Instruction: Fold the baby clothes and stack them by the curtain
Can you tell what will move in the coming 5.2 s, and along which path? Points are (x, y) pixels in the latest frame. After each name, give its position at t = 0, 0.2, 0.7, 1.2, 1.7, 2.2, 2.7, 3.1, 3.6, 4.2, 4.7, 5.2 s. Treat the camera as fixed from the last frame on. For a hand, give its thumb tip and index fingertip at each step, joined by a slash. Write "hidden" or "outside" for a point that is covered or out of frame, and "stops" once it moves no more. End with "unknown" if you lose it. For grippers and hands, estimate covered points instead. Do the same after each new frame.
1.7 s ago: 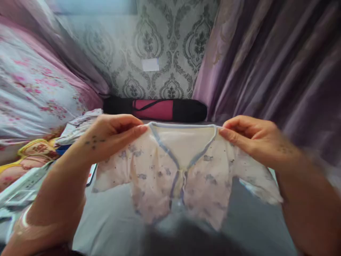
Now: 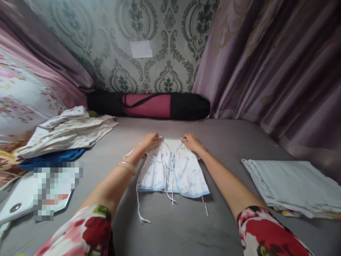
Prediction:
left hand: (161, 138)/(158, 140) (161, 137)/(158, 139) (162, 137)/(160, 135) (189, 148)/(190, 144) (190, 148)/(190, 143) (191, 149)/(190, 143) (189, 150)/(190, 143) (188, 151)/(189, 143) (189, 151)/(189, 143) (190, 151)/(190, 143) (127, 145)/(128, 146) (136, 148)/(136, 149)
right hand: (182, 140)/(183, 139) (181, 139)/(182, 139) (207, 140)/(206, 144) (212, 164)/(215, 164) (213, 165)/(216, 164) (217, 149)/(219, 146) (225, 150)/(224, 144) (190, 150)/(190, 142) (198, 149)/(203, 144) (211, 150)/(219, 147) (191, 143)/(189, 143) (164, 143)/(166, 144)

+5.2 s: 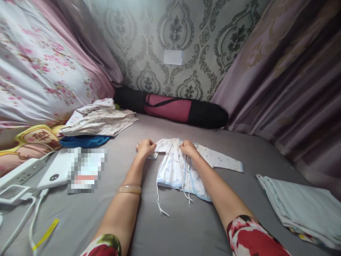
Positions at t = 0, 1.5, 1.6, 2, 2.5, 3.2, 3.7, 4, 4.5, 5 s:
right hand: (181, 146)/(181, 147) (170, 147)/(173, 140) (170, 147)/(173, 140) (170, 147)/(172, 140) (170, 148)/(171, 140) (172, 143)/(173, 138) (190, 173)/(189, 174) (191, 180)/(190, 173) (196, 169)/(194, 166) (193, 163)/(195, 161)

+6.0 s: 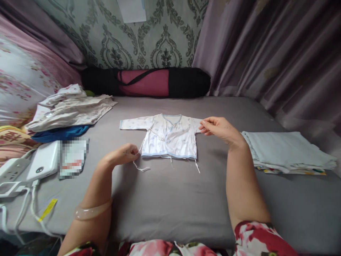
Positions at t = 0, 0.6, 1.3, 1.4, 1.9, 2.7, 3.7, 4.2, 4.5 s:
left hand: (139, 157)/(136, 160) (150, 130)/(146, 112) (145, 153)/(145, 145) (145, 153)/(145, 145) (141, 155)/(145, 150) (150, 156)/(154, 154) (170, 152)/(170, 156) (162, 147)/(163, 144) (163, 150)/(156, 139)
right hand: (200, 122)/(200, 125) (202, 130)/(201, 133) (196, 158)/(193, 147) (195, 157)/(194, 147) (200, 157)/(197, 150) (190, 156)/(191, 156) (173, 142)/(170, 143) (176, 140)/(173, 141) (180, 145)/(186, 134)

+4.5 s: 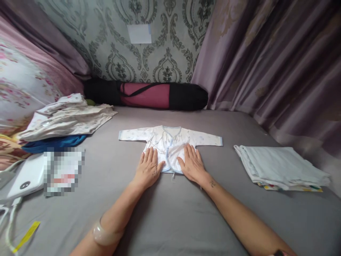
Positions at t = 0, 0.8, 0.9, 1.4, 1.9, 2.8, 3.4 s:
left hand: (162, 163)/(155, 152) (166, 162)/(165, 164) (167, 162)/(165, 164) (165, 161)/(164, 165) (164, 161)/(164, 166) (149, 158)/(150, 152) (143, 162)/(146, 157)
right hand: (179, 159)/(185, 148) (175, 140)/(170, 141) (176, 140)/(170, 142) (176, 139)/(172, 140) (173, 140)/(171, 140) (168, 147)/(173, 138) (174, 148)/(178, 138)

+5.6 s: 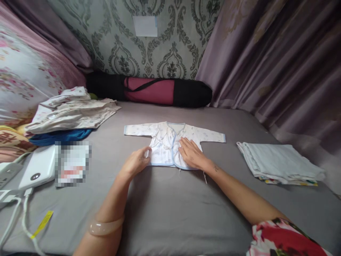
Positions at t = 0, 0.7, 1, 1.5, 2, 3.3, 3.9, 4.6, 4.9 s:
right hand: (179, 150)/(179, 142) (164, 142)/(166, 134) (154, 144)/(159, 135) (153, 136)/(158, 129) (149, 143)/(156, 133) (180, 144)/(184, 137) (174, 130)/(175, 124) (156, 130)/(155, 124) (154, 129)/(151, 125)

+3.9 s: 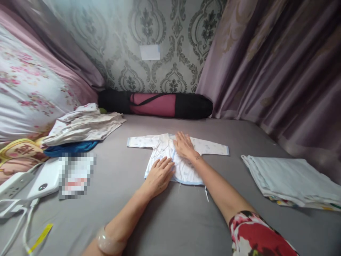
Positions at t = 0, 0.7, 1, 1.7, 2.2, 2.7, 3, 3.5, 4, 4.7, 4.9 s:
left hand: (173, 172)/(175, 164) (169, 171)/(164, 158) (168, 171)/(164, 159) (163, 166)/(163, 160) (168, 155)/(169, 151) (194, 148)/(197, 143) (196, 150)/(196, 142) (201, 153)/(198, 141) (193, 148)/(193, 138) (161, 157)/(159, 149) (161, 159)/(159, 150)
right hand: (174, 141)/(176, 135) (157, 141)/(156, 136) (155, 141)/(153, 137) (178, 136)/(177, 132) (224, 145)/(224, 145) (224, 146)/(224, 144) (225, 141)/(224, 140) (215, 132)/(217, 129) (201, 132)/(201, 128) (199, 135)/(198, 129) (189, 142)/(191, 135)

